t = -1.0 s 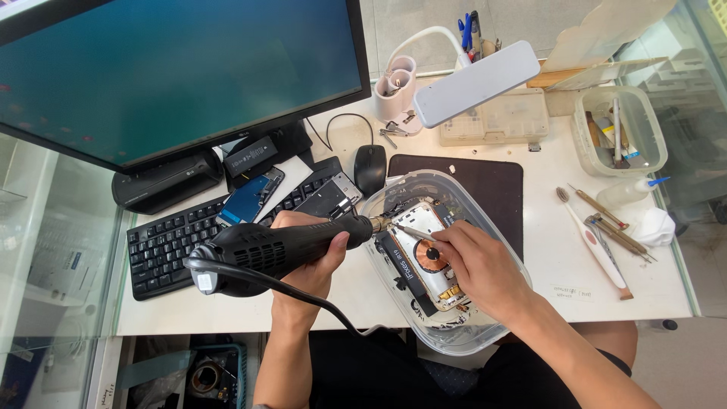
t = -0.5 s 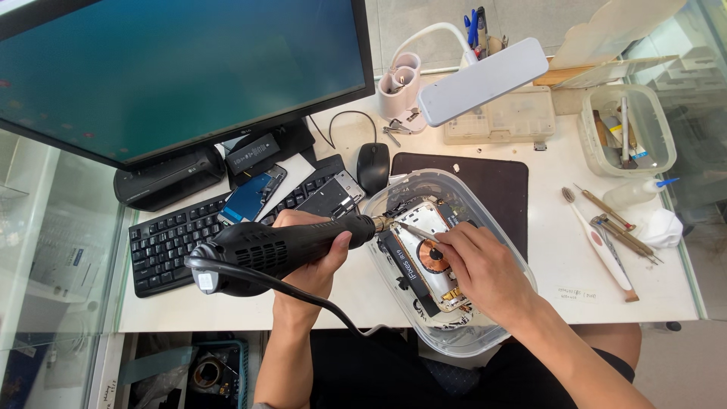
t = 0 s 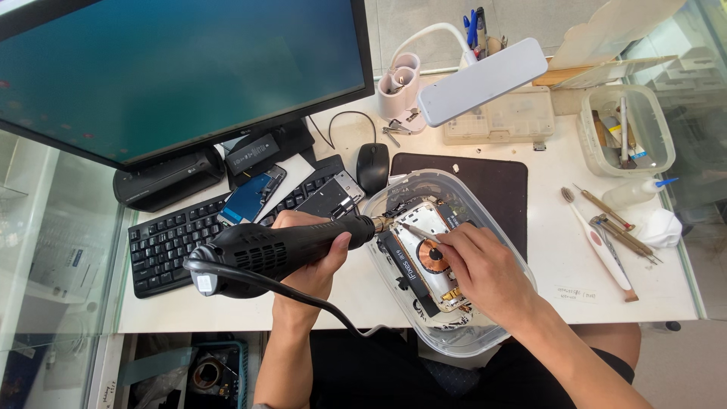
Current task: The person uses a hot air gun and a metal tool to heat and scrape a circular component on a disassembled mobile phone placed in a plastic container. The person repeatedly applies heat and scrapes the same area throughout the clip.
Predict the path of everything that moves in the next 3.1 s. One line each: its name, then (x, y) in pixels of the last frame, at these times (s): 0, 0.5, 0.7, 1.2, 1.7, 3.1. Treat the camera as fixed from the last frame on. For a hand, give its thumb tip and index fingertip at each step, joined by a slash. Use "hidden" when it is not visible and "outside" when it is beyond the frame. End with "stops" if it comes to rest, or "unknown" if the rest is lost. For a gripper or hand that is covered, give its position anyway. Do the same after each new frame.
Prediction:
black hot air gun: (279, 250) (280, 250) (281, 251) (280, 251) (279, 250) (276, 265)
right hand: (442, 251)/(440, 242) (447, 251)/(448, 242) (446, 252)/(446, 243) (450, 268)/(439, 241) (447, 248)/(447, 241) (446, 259)/(441, 241)

